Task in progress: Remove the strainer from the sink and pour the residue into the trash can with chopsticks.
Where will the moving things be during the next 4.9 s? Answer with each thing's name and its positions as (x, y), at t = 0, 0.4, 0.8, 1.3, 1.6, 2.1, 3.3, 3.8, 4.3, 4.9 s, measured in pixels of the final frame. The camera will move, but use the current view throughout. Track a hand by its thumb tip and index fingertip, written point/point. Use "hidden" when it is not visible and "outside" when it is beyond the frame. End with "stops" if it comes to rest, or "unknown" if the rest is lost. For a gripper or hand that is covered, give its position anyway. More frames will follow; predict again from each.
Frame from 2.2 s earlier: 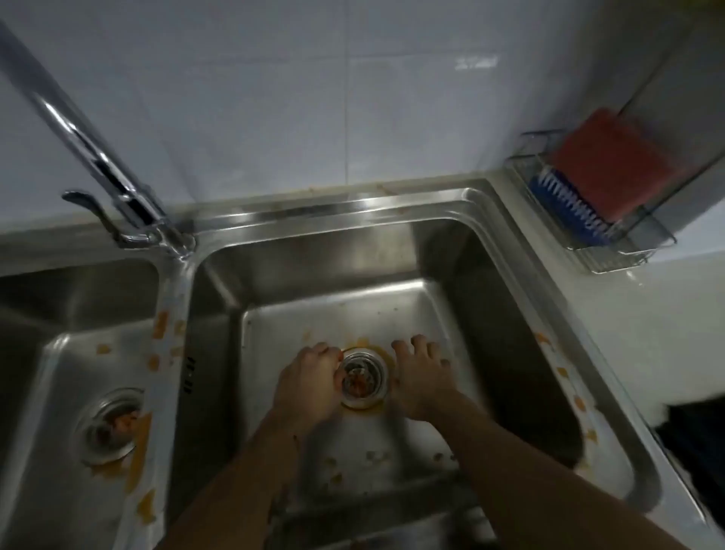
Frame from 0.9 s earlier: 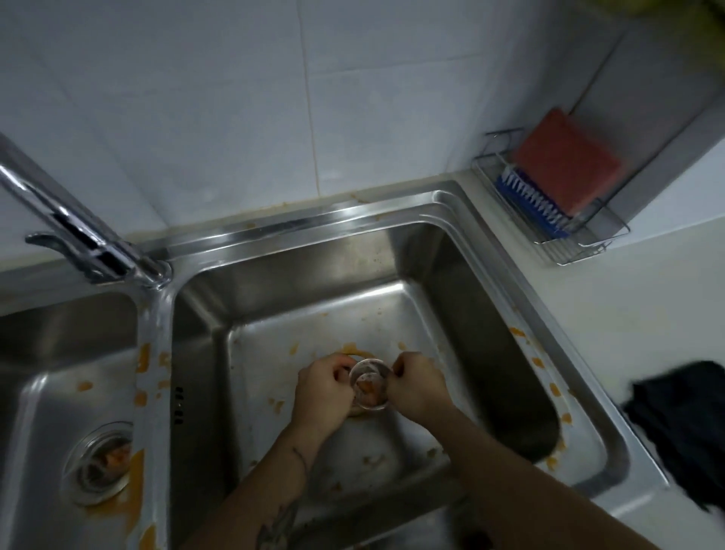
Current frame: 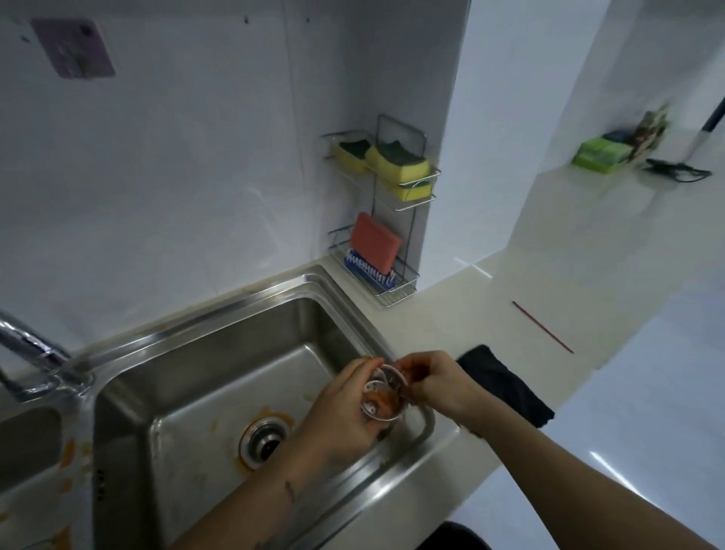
metal sink strainer basket: (384, 394) (484, 360) (516, 336) (525, 357) (522, 369) (555, 444) outside outside stops
red chopstick: (543, 327) (543, 327) (522, 313) (518, 323) (518, 329) (580, 372) outside outside outside outside
left hand: (398, 416)/(388, 360) (492, 379)/(479, 329) (518, 355)/(509, 311) (528, 377)/(512, 329) (523, 392)/(512, 342) (562, 468)/(549, 408) outside outside stops
right hand: (410, 394)/(391, 384) (519, 341)/(506, 327) (540, 323)/(539, 315) (547, 335)/(543, 326) (547, 346)/(538, 340) (599, 385)/(600, 391) outside outside outside outside

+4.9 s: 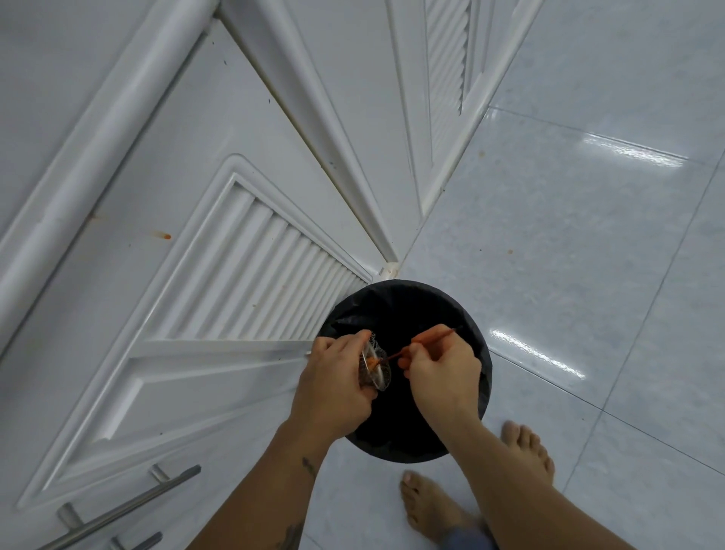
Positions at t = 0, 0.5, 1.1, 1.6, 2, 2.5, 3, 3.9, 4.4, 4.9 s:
metal sink strainer basket: (375, 364) (381, 364) (376, 370) (382, 376) (381, 377) (383, 384) (390, 377) (400, 361) hidden hidden
red chopstick: (410, 349) (410, 344) (406, 349) (422, 355) (418, 370) (421, 379) (443, 365) (469, 327) hidden hidden
left hand: (373, 385)/(368, 324) (375, 387)/(371, 325) (376, 387)/(370, 329) (381, 395)/(372, 348) (385, 397)/(372, 337) (389, 405)/(377, 351) (390, 398)/(378, 336) (421, 396)/(389, 329) unknown
right hand: (418, 348)/(411, 345) (408, 342)/(401, 340) (404, 354)/(397, 349) (423, 355)/(416, 351) (415, 372)/(408, 367) (411, 382)/(405, 378) (442, 366)/(438, 361) (463, 314)/(447, 320) unknown

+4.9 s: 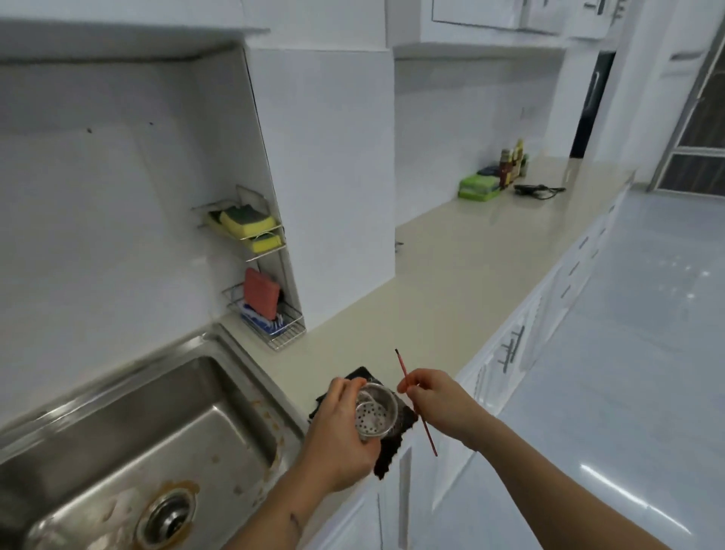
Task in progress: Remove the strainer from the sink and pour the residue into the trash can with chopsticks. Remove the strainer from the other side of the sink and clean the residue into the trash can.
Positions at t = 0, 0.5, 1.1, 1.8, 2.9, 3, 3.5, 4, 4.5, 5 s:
metal sink strainer basket: (375, 412) (324, 360) (314, 362) stops
red chopstick: (416, 403) (391, 345) (387, 328) (379, 341) stops
left hand: (382, 432)/(373, 383) (336, 372)/(311, 346) (325, 375)/(291, 346) outside outside outside outside outside outside outside
right hand: (415, 389)/(398, 395) (389, 343)/(380, 336) (389, 336)/(388, 326) (122, 544)/(111, 509) outside outside outside outside outside outside

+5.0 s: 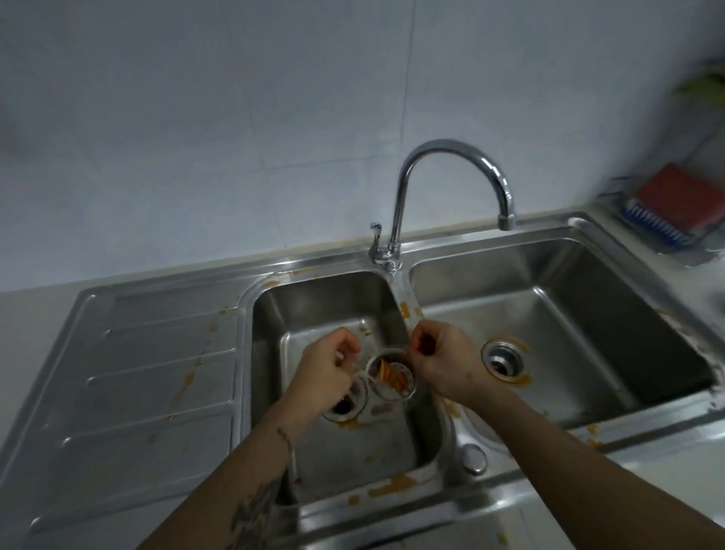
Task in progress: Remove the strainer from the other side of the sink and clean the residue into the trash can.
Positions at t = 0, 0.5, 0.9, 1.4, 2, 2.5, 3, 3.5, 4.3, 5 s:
metal sink strainer basket: (391, 375) (716, 422) outside outside outside outside outside outside outside (679, 549)
left hand: (347, 360)/(362, 355) (702, 407)/(709, 409) outside outside outside outside outside outside outside/(702, 535) outside/(686, 526)
right hand: (414, 355)/(414, 356) outside outside outside outside outside outside outside outside outside

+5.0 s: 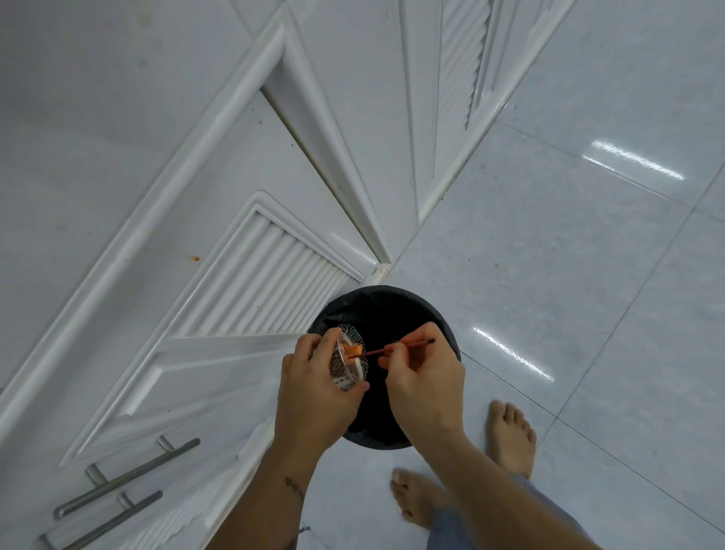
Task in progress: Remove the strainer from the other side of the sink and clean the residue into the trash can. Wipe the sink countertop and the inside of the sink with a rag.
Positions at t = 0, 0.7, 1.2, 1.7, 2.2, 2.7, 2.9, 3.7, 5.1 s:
metal sink strainer basket: (348, 358) (349, 357) (350, 362) (353, 362) (359, 368) (127, 395) outside outside outside
red chopstick: (392, 349) (389, 347) (387, 353) (391, 358) (429, 362) (227, 459) hidden hidden outside
left hand: (366, 383)/(339, 327) (365, 384)/(333, 329) (367, 383)/(334, 334) (369, 384)/(341, 336) (375, 401)/(330, 343) unknown
right hand: (402, 345)/(398, 351) (402, 343)/(398, 345) (394, 348)/(392, 350) (396, 354)/(393, 357) (425, 330)/(404, 333) unknown

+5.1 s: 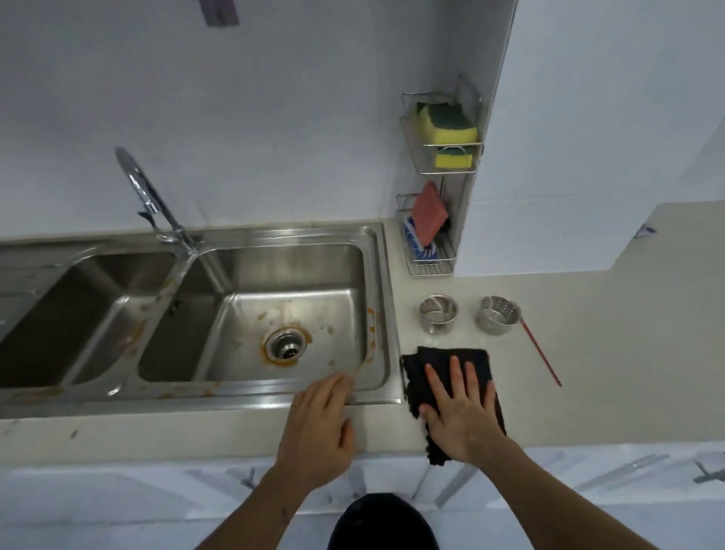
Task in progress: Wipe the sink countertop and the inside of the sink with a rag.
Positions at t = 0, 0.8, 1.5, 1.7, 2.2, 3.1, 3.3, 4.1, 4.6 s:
black rag: (451, 391) (368, 391) (376, 368) (377, 376) (284, 403) (251, 409) (175, 412) (45, 418) (114, 404)
left hand: (347, 426)/(348, 385) (282, 439)/(271, 397) (283, 434)/(269, 388) (285, 434)/(270, 387) (163, 443)/(162, 403) (117, 440)/(113, 394) (47, 458)/(29, 417) outside (34, 412)/(13, 383)
right hand: (422, 403)/(430, 363) (349, 391)/(351, 365) (345, 373)/(351, 347) (344, 381)/(353, 353) (247, 408)/(256, 381) (230, 400)/(231, 379) (142, 424)/(159, 392) (36, 437)/(5, 421) (96, 416)/(89, 388)

